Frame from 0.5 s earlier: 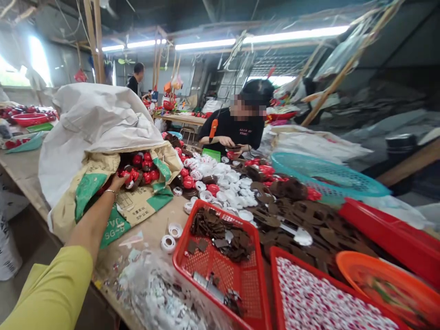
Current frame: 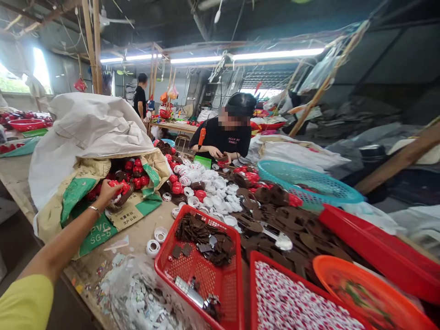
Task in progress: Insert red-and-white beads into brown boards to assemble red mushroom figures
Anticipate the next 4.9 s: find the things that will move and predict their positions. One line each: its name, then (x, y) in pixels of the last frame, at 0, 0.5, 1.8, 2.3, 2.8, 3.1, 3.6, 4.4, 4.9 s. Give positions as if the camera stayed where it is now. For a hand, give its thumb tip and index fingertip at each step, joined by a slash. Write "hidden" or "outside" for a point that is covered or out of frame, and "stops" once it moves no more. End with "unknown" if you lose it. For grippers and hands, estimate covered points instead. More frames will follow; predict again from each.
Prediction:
red mushroom figure with brown base: (119, 191) (148, 317) (90, 324) (110, 314) (109, 297) (132, 324) outside outside outside
left hand: (122, 185)/(113, 182) (151, 304)/(133, 280) (71, 296)/(90, 296) (96, 287)/(111, 303) (99, 271)/(116, 270) (113, 288)/(138, 292) (118, 305)/(136, 310) outside outside

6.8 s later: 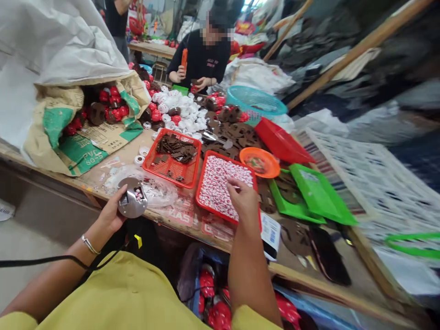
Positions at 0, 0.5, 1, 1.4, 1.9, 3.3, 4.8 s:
red mushroom figure with brown base: (131, 198) (135, 204) (139, 205) (138, 205) (132, 198) (129, 197) (128, 198)
bunch of red-and-white beads: (139, 194) (142, 203) (147, 202) (146, 203) hidden (137, 196) hidden
left hand: (128, 187)/(132, 186) (137, 190)/(136, 187) (137, 192)/(141, 192) (137, 193)/(140, 194) (130, 185)/(135, 185) (126, 184)/(132, 184) (123, 184)/(129, 183)
right hand: (226, 184)/(224, 181) (215, 186)/(215, 185) (156, 196)/(151, 190) (149, 208)/(142, 197) (143, 201)/(136, 190) (142, 191)/(142, 184) (144, 204)/(135, 196)

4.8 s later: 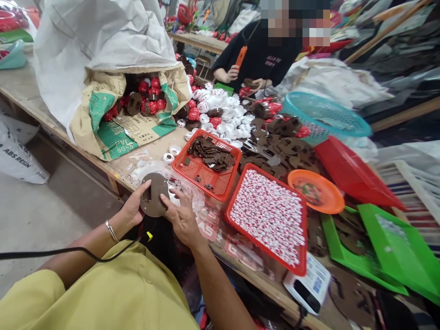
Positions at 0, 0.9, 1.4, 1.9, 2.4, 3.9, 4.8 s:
red mushroom figure with brown base: (154, 195) (148, 234) (137, 203) (141, 193) (148, 195) (138, 192) (153, 204)
small metal contact strip: hidden hidden hidden (173, 183) (156, 189) (147, 189) hidden
left hand: (152, 180)/(157, 181) (142, 217)/(153, 219) (135, 195)/(144, 194) (141, 188)/(142, 185) (149, 190)/(143, 182) (137, 185)/(140, 180) (153, 197)/(156, 192)
right hand: (171, 206)/(162, 195) (159, 222)/(144, 212) (179, 189)/(174, 187) (174, 187)/(172, 185) (158, 191)/(155, 187) (278, 206)/(275, 201) (260, 211)/(257, 210)

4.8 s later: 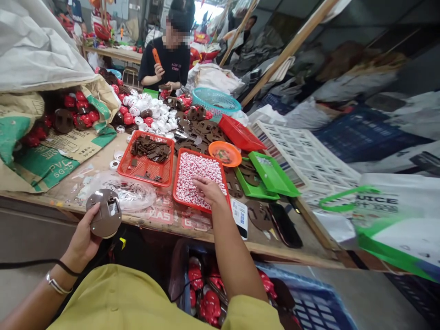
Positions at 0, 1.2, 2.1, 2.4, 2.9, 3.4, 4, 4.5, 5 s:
red mushroom figure with brown base: (104, 214) (110, 209) (64, 194) (57, 190) (57, 191) (87, 194) (88, 198) (98, 203) (98, 205)
small brown cover plate: hidden hidden hidden hidden hidden hidden (131, 168) (105, 194) (103, 197)
bunch of red-and-white beads: hidden (115, 203) (72, 188) (66, 183) (65, 184) (94, 188) (95, 192) (105, 202) hidden
left hand: (101, 206)/(105, 200) (105, 199)/(111, 198) (55, 187)/(63, 185) (50, 185)/(56, 181) (40, 185)/(51, 178) (74, 183)/(85, 181) (72, 188)/(84, 185) (87, 192)/(98, 191) (91, 192)/(100, 191)
right hand: (192, 182)/(191, 181) (130, 188)/(121, 186) (110, 139)/(107, 139) (128, 126)/(125, 125) (118, 138)/(116, 140) (134, 164)/(132, 162) (132, 170)/(131, 162) (110, 192)/(110, 186) (108, 195)/(102, 196)

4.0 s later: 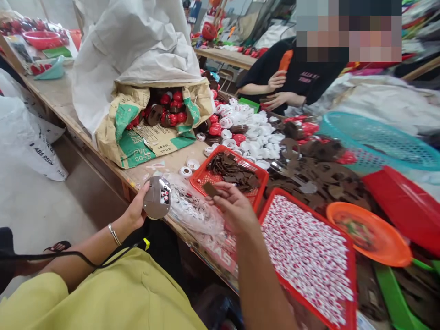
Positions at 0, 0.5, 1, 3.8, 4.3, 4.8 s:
red mushroom figure with brown base: (157, 197) (165, 208) (166, 211) hidden hidden hidden
small brown cover plate: (210, 190) (179, 206) (174, 207) hidden hidden hidden
bunch of red-and-white beads: (164, 195) (172, 211) hidden hidden hidden hidden
left hand: (149, 182)/(157, 184) (161, 193)/(168, 196) (163, 194)/(170, 197) (130, 41)/(111, 18) (163, 98)/(153, 91) (170, 124)/(166, 115)
right hand: (212, 193)/(211, 183) (186, 208)/(185, 200) (180, 208)/(173, 205) unknown

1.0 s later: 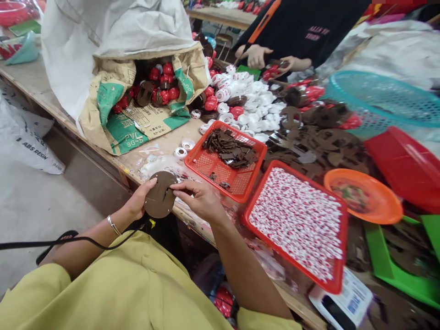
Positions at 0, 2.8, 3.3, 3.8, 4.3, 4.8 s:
red mushroom figure with brown base: hidden hidden (151, 91) (157, 98) (184, 193) (188, 233)
left hand: (157, 178)/(164, 181) (101, 3)/outside (151, 75)/(139, 67) (161, 104)/(157, 94) (185, 186)/(181, 171) (183, 214)/(188, 198)

